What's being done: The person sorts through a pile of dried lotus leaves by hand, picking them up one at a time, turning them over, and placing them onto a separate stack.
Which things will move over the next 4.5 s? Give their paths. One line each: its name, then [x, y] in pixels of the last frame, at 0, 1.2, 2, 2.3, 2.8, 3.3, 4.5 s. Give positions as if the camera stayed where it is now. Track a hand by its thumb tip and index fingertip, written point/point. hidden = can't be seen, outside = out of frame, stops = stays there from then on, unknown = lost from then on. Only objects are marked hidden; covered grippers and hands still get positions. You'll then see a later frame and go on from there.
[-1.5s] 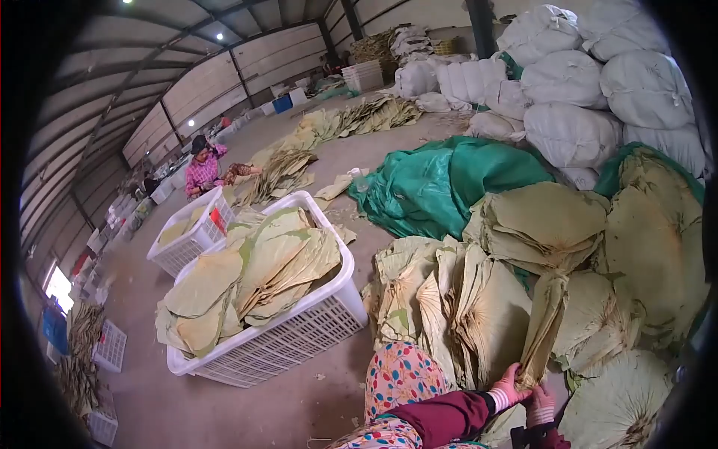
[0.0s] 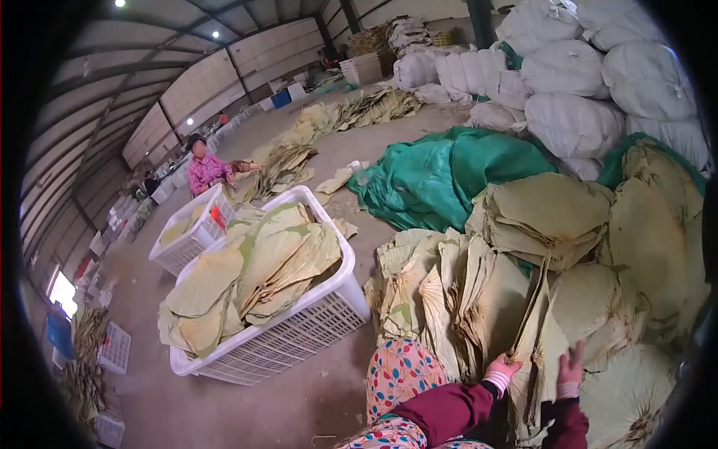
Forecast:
folded dried lotus leaf: [553, 348] [554, 339] [554, 333] [558, 365] [612, 385] [626, 340] [590, 299]
folded dried lotus leaf: hidden hidden hidden [537, 342] [547, 359] [547, 347] [552, 310]
bunch of dried lotus leaves: [532, 331] [526, 333] [527, 327] [517, 322] [518, 322] [516, 316] [521, 305]
left hand: [522, 362]/[512, 355] [519, 361]/[510, 354] [521, 363]/[508, 356] [514, 363]/[502, 355] [516, 357]/[502, 347] [522, 349]/[508, 342] [527, 342]/[519, 337]
right hand: [561, 359]/[575, 345] [578, 363]/[584, 353] [527, 388]/[548, 364] [567, 379]/[569, 374] [619, 405]/[622, 404] [636, 351]/[641, 342] [537, 353]/[548, 331]

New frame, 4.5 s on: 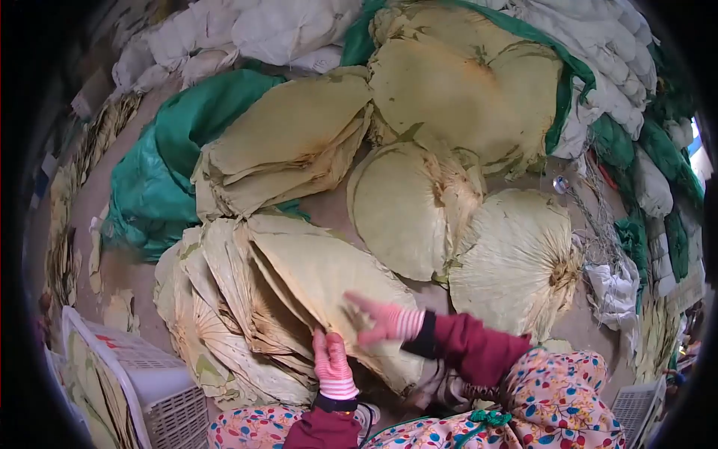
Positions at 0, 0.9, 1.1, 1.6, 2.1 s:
folded dried lotus leaf: [333, 281] [480, 271] [481, 281] [335, 133] [291, 115]
bunch of dried lotus leaves: [292, 294] [371, 328] [358, 328] [326, 301] [335, 281]
left hand: [334, 338]/[322, 327] [339, 344]/[317, 327] [337, 342]/[317, 329] [322, 338]/[312, 335] [365, 342]/[352, 325]
right hand: [361, 333]/[355, 290] [532, 273]/[538, 266] [536, 247]/[538, 231] [403, 146]/[412, 140] [374, 339]/[373, 321]

